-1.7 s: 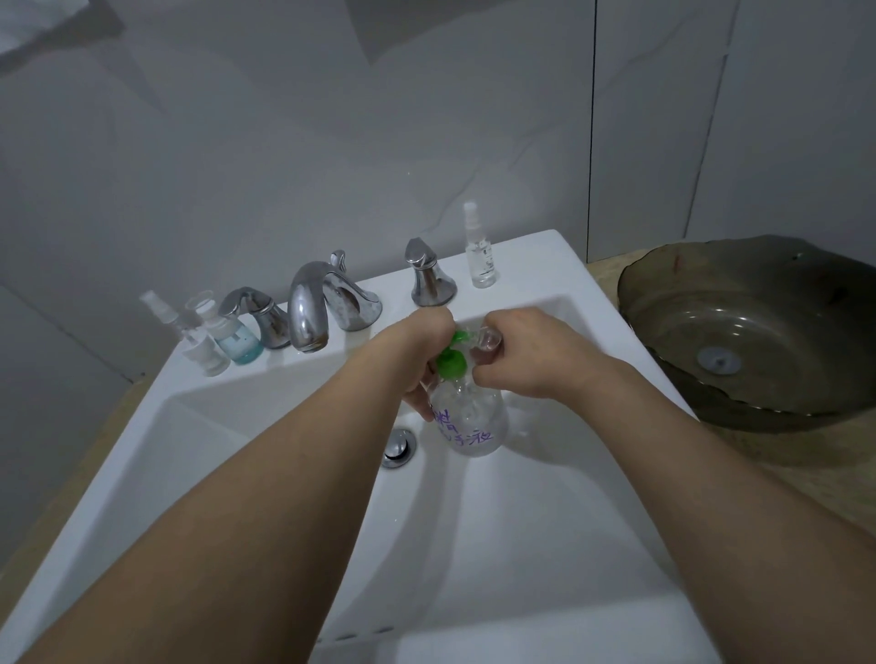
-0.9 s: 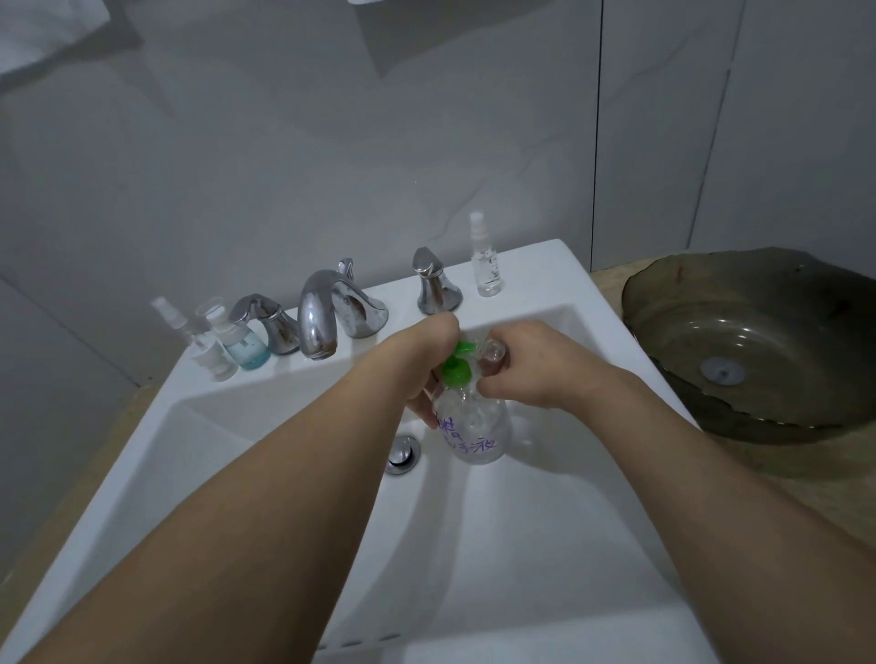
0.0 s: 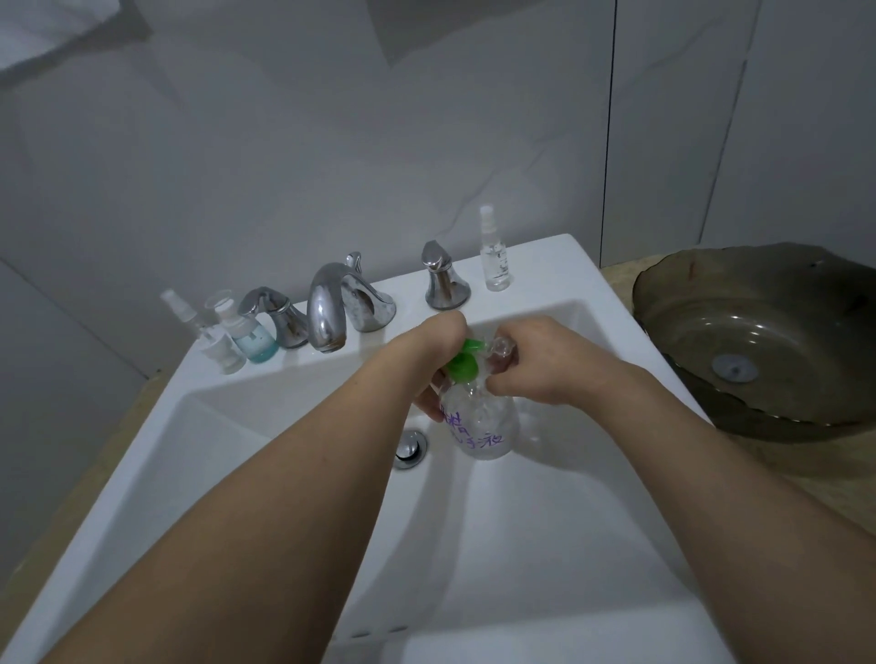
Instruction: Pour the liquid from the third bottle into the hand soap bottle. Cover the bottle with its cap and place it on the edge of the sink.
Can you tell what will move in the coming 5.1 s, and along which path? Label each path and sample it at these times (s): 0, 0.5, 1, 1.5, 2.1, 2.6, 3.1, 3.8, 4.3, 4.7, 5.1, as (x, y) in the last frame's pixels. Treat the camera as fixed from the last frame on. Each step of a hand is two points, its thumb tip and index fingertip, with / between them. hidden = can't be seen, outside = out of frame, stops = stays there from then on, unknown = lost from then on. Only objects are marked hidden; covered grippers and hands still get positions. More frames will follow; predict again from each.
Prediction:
tall clear plastic bottle: (501, 353) (501, 353) (504, 356) (503, 353) (504, 356) (505, 359) (505, 357) (505, 355) (530, 352) (516, 356) (414, 421)
left hand: (456, 344)/(468, 376) (454, 345)/(467, 375) (452, 354)/(464, 376) (459, 341)/(469, 375) (455, 353)/(466, 377) (460, 344)/(470, 370) (462, 332)/(471, 373) (459, 335)/(470, 373) (452, 328)/(458, 377) (411, 353)/(411, 391) (335, 404)/(338, 420)
right hand: (494, 383)/(502, 369) (495, 382)/(506, 367) (495, 385)/(505, 369) (495, 383)/(502, 367) (494, 385)/(505, 369) (494, 389)/(504, 370) (491, 388)/(503, 370) (488, 383)/(497, 362) (495, 359)/(513, 343) (472, 345)/(494, 338) (370, 412)/(397, 399)

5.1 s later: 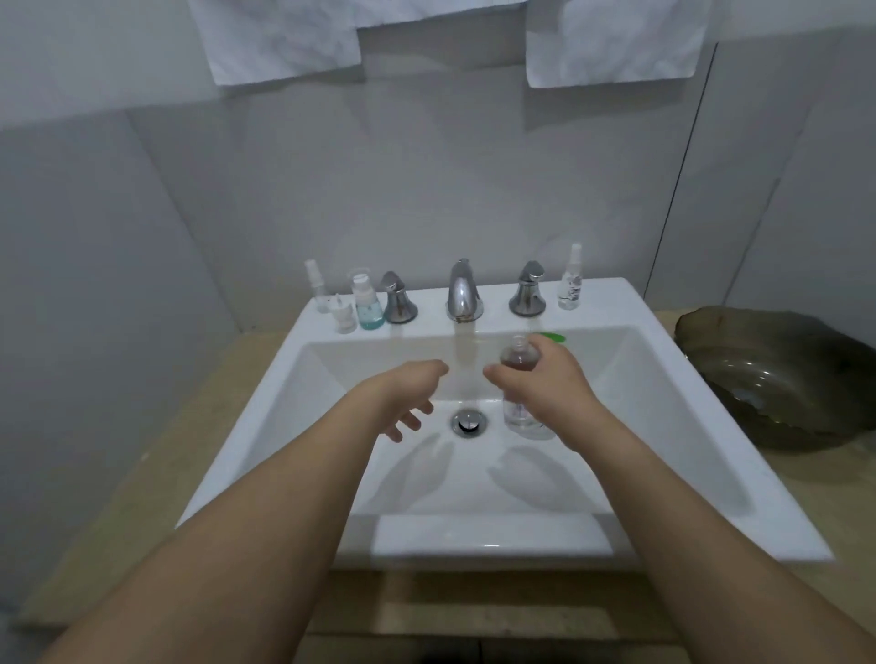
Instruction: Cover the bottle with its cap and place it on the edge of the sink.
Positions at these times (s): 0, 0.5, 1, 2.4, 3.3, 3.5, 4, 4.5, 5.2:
tall clear plastic bottle: (519, 381) (410, 384) (407, 369) (395, 368) (393, 374) stops
large white spray cap with clear cover: (342, 316) (342, 316) (338, 314) (364, 348) (369, 357) stops
left hand: (443, 366)/(429, 385) (332, 360)/(336, 365) (343, 314)/(312, 291) (365, 332)/(350, 347) (374, 355)/(373, 347) (377, 345)/(368, 352) (377, 355)/(371, 355) (378, 355)/(373, 358) (378, 364)/(376, 358)
right hand: (488, 369)/(507, 364) (383, 374)/(398, 368) (381, 368)/(397, 362) (374, 383)/(387, 371) (378, 388)/(392, 376) stops

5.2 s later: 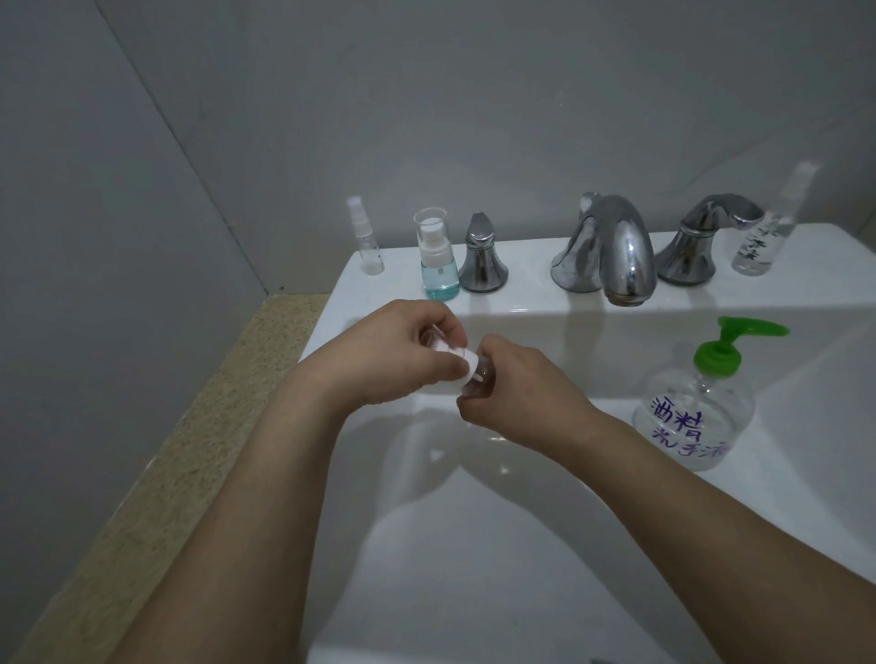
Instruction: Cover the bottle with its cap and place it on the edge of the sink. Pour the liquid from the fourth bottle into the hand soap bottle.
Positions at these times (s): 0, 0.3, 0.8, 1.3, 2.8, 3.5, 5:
tall clear plastic bottle: (483, 375) (484, 374) (481, 375) (481, 377) (459, 360) (400, 268) (397, 258)
large white spray cap with clear cover: (453, 355) (453, 356) (436, 345) (438, 352) (424, 309) (378, 186) (380, 183)
left hand: (471, 363)/(466, 352) (470, 349)/(459, 350) (446, 356)/(447, 338) (454, 358)/(452, 340) (447, 345)/(436, 313) (391, 201)/(382, 200) (371, 240)/(325, 205)
right hand: (461, 399)/(482, 381) (463, 397)/(483, 380) (448, 405)/(467, 367) (449, 406)/(475, 371) (428, 387)/(451, 334) (436, 374)/(460, 286) (411, 348)/(430, 252)

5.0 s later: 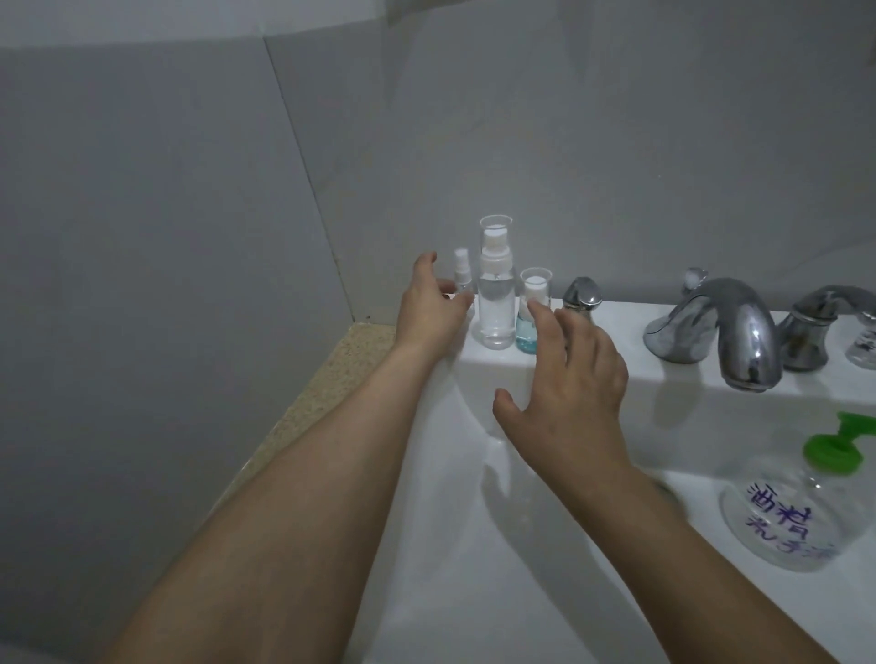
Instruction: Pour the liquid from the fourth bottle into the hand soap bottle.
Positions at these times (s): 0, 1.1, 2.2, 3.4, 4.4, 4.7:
small slim clear bottle: (464, 294) (565, 472) (557, 453) (549, 422) (752, 489) outside
small white spray cap: (461, 264) (524, 441) (510, 444) (460, 327) stops
left hand: (468, 288)/(430, 251) (542, 458)/(549, 442) (518, 418)/(507, 463) (463, 338)/(453, 359) (557, 416)/(564, 434) (770, 446)/(759, 490)
right hand: (505, 396)/(536, 309) (558, 473)/(552, 457) (562, 466)/(569, 449) (552, 422)/(550, 413) (754, 527)/(740, 512) outside

